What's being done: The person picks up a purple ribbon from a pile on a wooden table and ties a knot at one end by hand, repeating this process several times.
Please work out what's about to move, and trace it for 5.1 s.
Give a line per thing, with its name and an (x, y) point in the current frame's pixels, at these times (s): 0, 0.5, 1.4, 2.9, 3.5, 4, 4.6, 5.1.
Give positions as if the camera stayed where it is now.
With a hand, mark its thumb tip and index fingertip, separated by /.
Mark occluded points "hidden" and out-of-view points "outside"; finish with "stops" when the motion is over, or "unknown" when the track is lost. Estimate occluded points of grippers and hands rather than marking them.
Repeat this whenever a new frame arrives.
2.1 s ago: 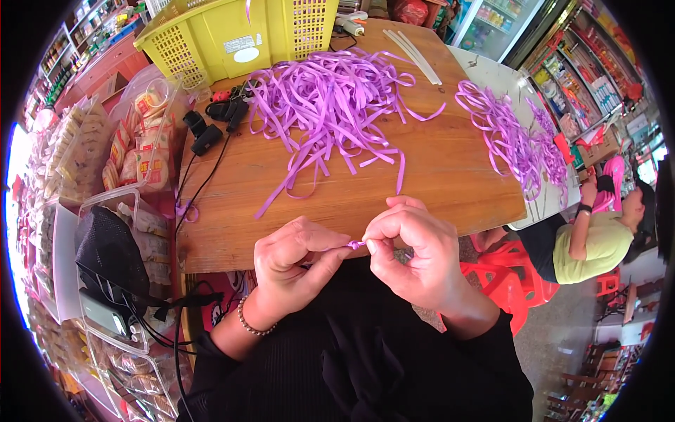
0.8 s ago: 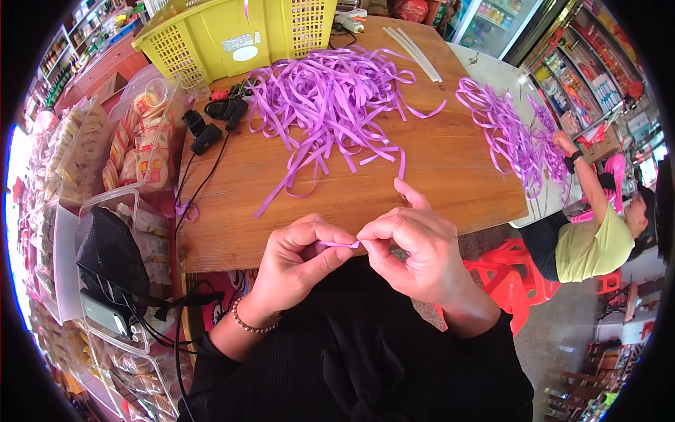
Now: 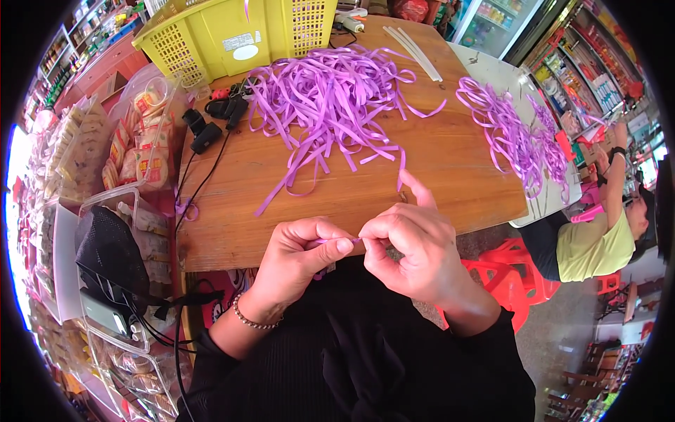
purple ribbon: (337, 242) (360, 249) (342, 215) (370, 190) (370, 204) (377, 242) (350, 252) (357, 244)
left hand: (346, 243)/(347, 247) (353, 248)/(353, 255) (216, 158)/(225, 155) (203, 181)/(210, 183) (197, 184)/(201, 169) (310, 224)/(311, 215) (340, 244)/(337, 237) (345, 250)/(344, 243)
right hand: (371, 240)/(368, 236) (374, 241)/(375, 244) (380, 218)/(369, 229) (517, 206)/(515, 210) (517, 198)/(515, 191) (465, 196)/(460, 186) (371, 251)/(378, 243) (372, 244)/(378, 238)

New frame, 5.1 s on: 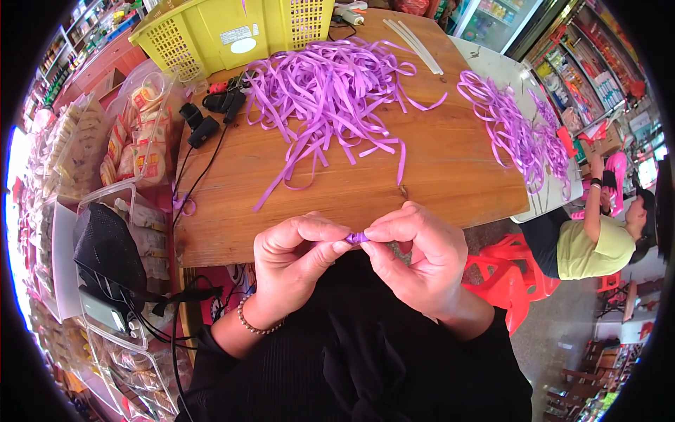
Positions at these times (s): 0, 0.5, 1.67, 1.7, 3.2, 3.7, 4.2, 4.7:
purple ribbon: (354, 238) (354, 239) (361, 241) (361, 241) (351, 247) (351, 251) (356, 240) (356, 212)
left hand: (342, 245)/(341, 238) (342, 240)/(341, 232) (350, 248)/(352, 250) (350, 248)/(352, 250) (348, 252)/(344, 247) (349, 256)/(344, 251) (338, 240)/(339, 231) (279, 225)/(281, 204)
right hand: (370, 239)/(376, 233) (370, 241)/(375, 236) (378, 246)/(375, 245) (378, 245)/(375, 243) (362, 244)/(364, 241) (362, 248)/(363, 245) (370, 238)/(371, 231) (435, 197)/(434, 199)

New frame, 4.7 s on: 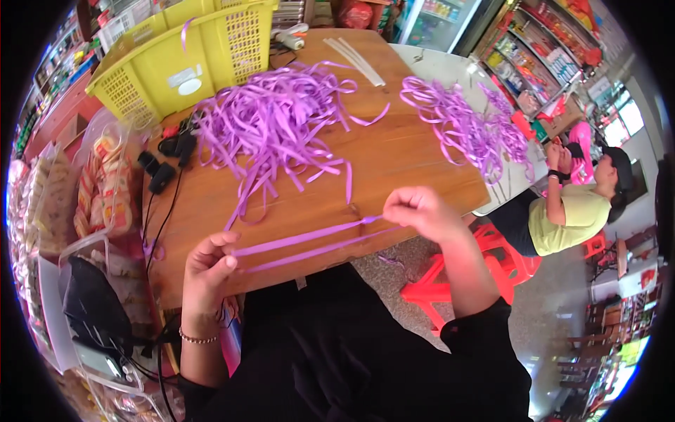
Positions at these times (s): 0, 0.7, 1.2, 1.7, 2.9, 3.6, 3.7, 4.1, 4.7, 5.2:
purple ribbon: hidden hidden hidden (291, 223) (315, 226) (297, 195) (286, 191) (204, 220) (201, 223) (198, 221)
left hand: (241, 258)/(241, 237) (282, 259)/(280, 238) (284, 227)/(301, 223) (281, 226)/(306, 225) (289, 235)/(295, 232) (192, 222)/(190, 216) (182, 214)/(179, 205) (314, 237)/(315, 214) (307, 233)/(305, 236) (294, 229)/(310, 234)
right hand: (387, 210)/(387, 212) (388, 139)/(392, 136) (306, 235)/(310, 228) (303, 267)/(306, 261) (346, 202)/(328, 208) (393, 174)/(386, 170) (389, 179)/(384, 174) (320, 227)/(314, 222) (322, 238)/(315, 229) (307, 237)/(307, 231)

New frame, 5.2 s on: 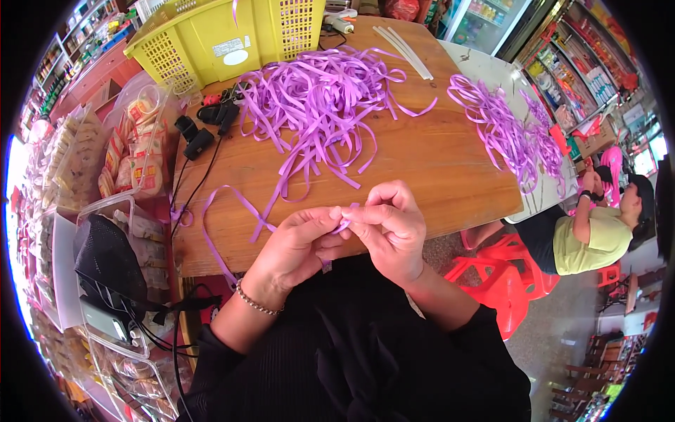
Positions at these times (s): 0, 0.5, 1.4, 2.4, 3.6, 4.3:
left hand: (334, 210)/(349, 217) (327, 219)/(334, 219) (325, 226)/(334, 227) (323, 224)/(319, 225) stops
right hand: (347, 219)/(348, 213) (336, 235)/(334, 231) (355, 217)/(343, 222) (344, 233)/(343, 227) (354, 221)/(349, 213) (349, 232)/(342, 214)

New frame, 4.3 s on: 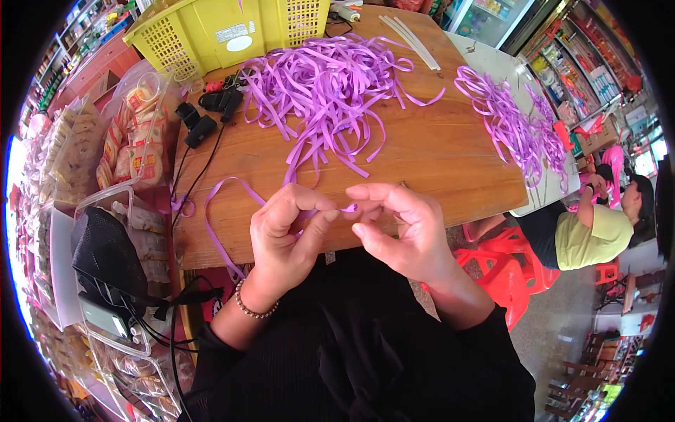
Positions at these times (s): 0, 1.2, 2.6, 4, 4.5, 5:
purple ribbon: (232, 178) (232, 178) (234, 178) (232, 191) (222, 195) (227, 195)
left hand: (331, 214)/(327, 213) (337, 214)/(337, 206) (334, 209)/(334, 207) (329, 203)/(345, 205) (323, 213)/(321, 212) (328, 218)/(337, 212)
right hand: (362, 222)/(355, 204) (368, 211)/(362, 201) (374, 204)/(372, 200) (339, 224)/(341, 213) (347, 211)/(335, 218) (354, 222)/(345, 216)

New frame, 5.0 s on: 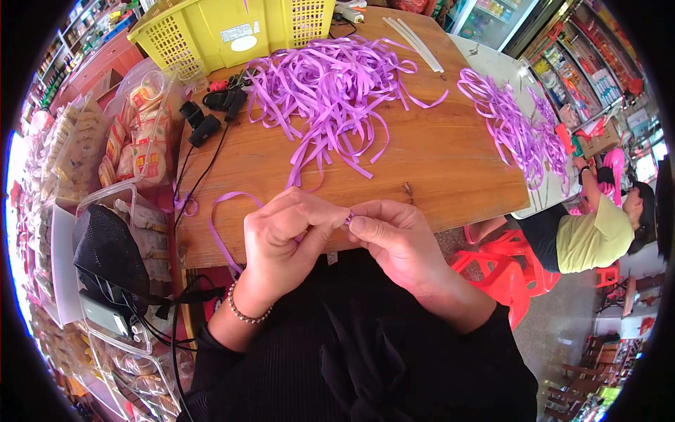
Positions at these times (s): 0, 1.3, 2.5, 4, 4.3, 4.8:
purple ribbon: (232, 194) (239, 192) (240, 193) (367, 179) (370, 178) (360, 182)
left hand: (333, 218)/(342, 212) (347, 227)/(344, 221) (331, 211)/(333, 219) (265, 197)/(267, 205) (237, 187)/(237, 194) (226, 181)/(228, 185)
right hand: (359, 222)/(349, 216) (365, 217)/(363, 216) (387, 210)/(385, 204) (533, 164)/(529, 160) (536, 176)/(534, 174) (536, 184)/(533, 185)

